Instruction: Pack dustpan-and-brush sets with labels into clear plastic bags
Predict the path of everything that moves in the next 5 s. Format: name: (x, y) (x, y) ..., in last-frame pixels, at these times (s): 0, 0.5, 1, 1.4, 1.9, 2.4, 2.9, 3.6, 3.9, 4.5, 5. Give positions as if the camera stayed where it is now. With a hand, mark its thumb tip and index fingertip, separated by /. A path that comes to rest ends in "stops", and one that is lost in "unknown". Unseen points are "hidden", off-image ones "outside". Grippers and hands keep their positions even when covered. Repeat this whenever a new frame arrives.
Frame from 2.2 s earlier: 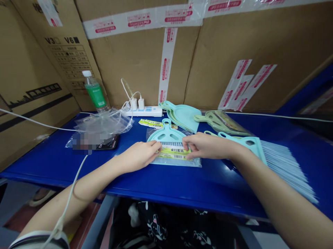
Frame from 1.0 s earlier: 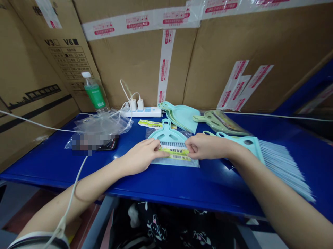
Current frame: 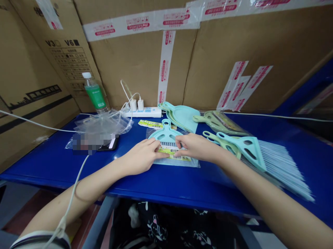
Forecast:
left hand: (155, 156)/(168, 156) (151, 155)/(160, 157) (145, 152)/(150, 158) (146, 152)/(144, 158) (146, 151)/(144, 155) (146, 152)/(145, 154) (148, 150)/(145, 153) (154, 157)/(165, 156) (150, 155)/(162, 157) (146, 151)/(150, 157) (144, 149)/(142, 158)
right hand: (175, 155)/(181, 150) (184, 154)/(189, 148) (191, 155)/(194, 149) (198, 157)/(194, 150) (198, 156)/(195, 151) (187, 151)/(194, 151) (171, 154)/(180, 150) (173, 154)/(181, 150) (176, 155)/(181, 150) (190, 154)/(190, 149) (197, 155)/(190, 152)

